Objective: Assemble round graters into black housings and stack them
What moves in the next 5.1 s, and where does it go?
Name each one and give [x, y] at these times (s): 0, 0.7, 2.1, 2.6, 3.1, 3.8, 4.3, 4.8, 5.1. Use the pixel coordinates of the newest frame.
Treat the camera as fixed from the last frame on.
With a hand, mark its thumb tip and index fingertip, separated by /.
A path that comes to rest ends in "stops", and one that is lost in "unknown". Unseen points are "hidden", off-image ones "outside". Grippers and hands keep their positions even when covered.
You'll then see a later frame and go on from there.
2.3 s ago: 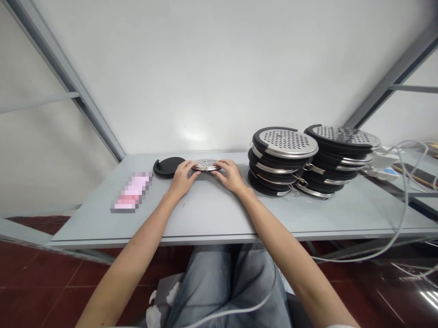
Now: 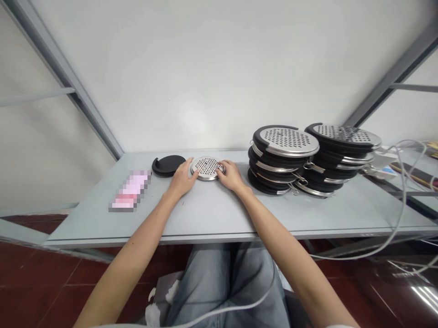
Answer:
round perforated steel grater disc: [207, 168] [212, 168] [216, 167] [220, 162] [209, 170] [209, 170] [208, 171] [205, 172] [205, 172]
round black grater housing: [168, 165] [168, 165] [185, 172] [194, 173] [196, 175] [195, 175] [196, 176] [199, 177] [200, 177]
left hand: [199, 170]/[195, 158] [205, 181]/[206, 173] [179, 170]/[176, 162] [193, 171]/[187, 162] [197, 173]/[197, 166] [197, 173]/[197, 167] [197, 173]/[197, 169] [192, 174]/[194, 166] [193, 174]/[194, 162]
right hand: [216, 169]/[216, 164] [212, 173]/[214, 165] [211, 179]/[214, 166] [214, 170]/[213, 165] [204, 184]/[204, 179] [204, 184]/[204, 180] [221, 164]/[221, 161] [219, 165]/[217, 164] [219, 165]/[216, 165]

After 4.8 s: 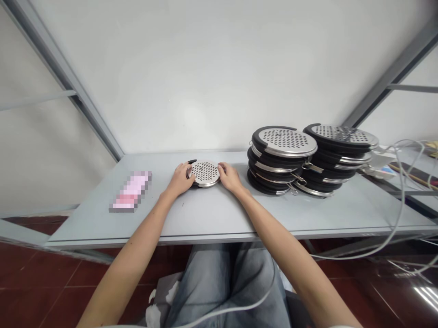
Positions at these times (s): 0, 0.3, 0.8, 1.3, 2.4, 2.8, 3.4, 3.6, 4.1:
left hand: [192, 175]/[194, 167] [193, 175]/[194, 163] [191, 173]/[196, 169] [188, 171]/[191, 164] [199, 181]/[196, 164] [200, 188]/[195, 164] stops
right hand: [219, 166]/[217, 164] [219, 166]/[216, 166] [218, 167]/[216, 166] [217, 169]/[217, 165] [209, 186]/[212, 164] [209, 185]/[211, 165] [208, 185]/[210, 165] [210, 183]/[212, 163] [212, 185]/[214, 163]

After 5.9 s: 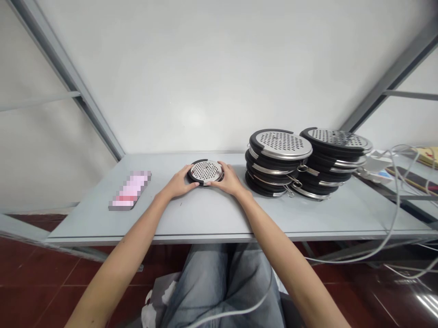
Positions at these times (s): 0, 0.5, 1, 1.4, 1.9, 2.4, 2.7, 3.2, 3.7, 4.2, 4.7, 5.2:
round black grater housing: [205, 174] [201, 176] [199, 172] [197, 170] [203, 172] stops
right hand: [207, 184]/[217, 161] [216, 171]/[217, 164] [218, 170]/[215, 167] [215, 173]/[212, 170] [215, 172]/[215, 164] [210, 183]/[216, 161] [210, 183]/[216, 163] [209, 182]/[216, 164] [209, 182]/[214, 165] [211, 180]/[212, 166] [213, 176]/[214, 163] [216, 177]/[215, 163]

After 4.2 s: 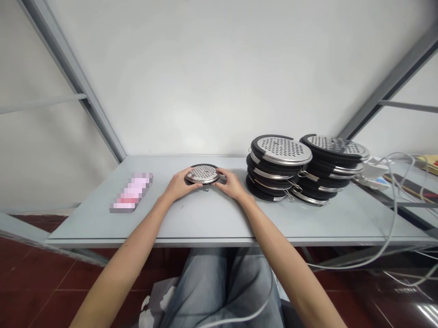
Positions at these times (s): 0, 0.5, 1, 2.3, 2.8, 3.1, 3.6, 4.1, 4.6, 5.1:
round perforated steel grater disc: [203, 173] [204, 172] [206, 173] [205, 169] [206, 167] [205, 164] [204, 167] [201, 173] [269, 112] [285, 122]
round black grater housing: [203, 175] [204, 173] [206, 174] [205, 173] [206, 173] [205, 173] [210, 171] [207, 176] [280, 118] [294, 128]
left hand: [201, 185]/[196, 168] [200, 181]/[195, 168] [201, 185]/[195, 166] [196, 179]/[192, 164] [192, 172]/[194, 165] [188, 169]/[192, 166] [184, 168]/[185, 164] [179, 171]/[182, 168] [177, 176]/[181, 174] [179, 177]/[182, 177]
right hand: [213, 183]/[214, 170] [215, 179]/[217, 166] [218, 180]/[217, 167] [218, 178]/[220, 164] [217, 175]/[219, 164] [216, 174]/[214, 168] [217, 177]/[212, 167] [215, 186]/[204, 179] [284, 128]/[278, 113] [293, 133]/[287, 122]

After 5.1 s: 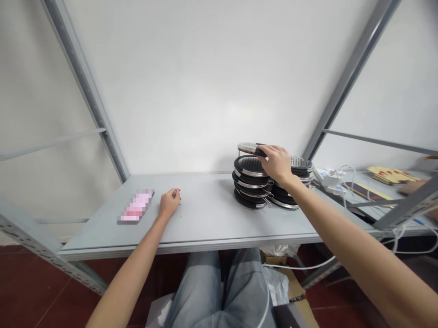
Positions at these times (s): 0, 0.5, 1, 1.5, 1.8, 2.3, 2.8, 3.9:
round perforated steel grater disc: [254, 148] [254, 153] [254, 158] stops
round black grater housing: [260, 151] [258, 156] [260, 164] [260, 164] [259, 160] [257, 167] stops
left hand: [178, 191]/[181, 191] [178, 191]/[181, 191] [178, 191]/[180, 191] [191, 192]/[191, 188] [243, 185]/[235, 166] [246, 181]/[237, 163] [247, 175]/[244, 159] [245, 158]/[244, 164]
right hand: [260, 155]/[255, 148] [256, 159]/[252, 155] [257, 167]/[253, 160] [258, 169]/[254, 161] [254, 164]/[251, 156] [252, 174]/[250, 163] [260, 168]/[256, 161] [271, 184]/[263, 189]

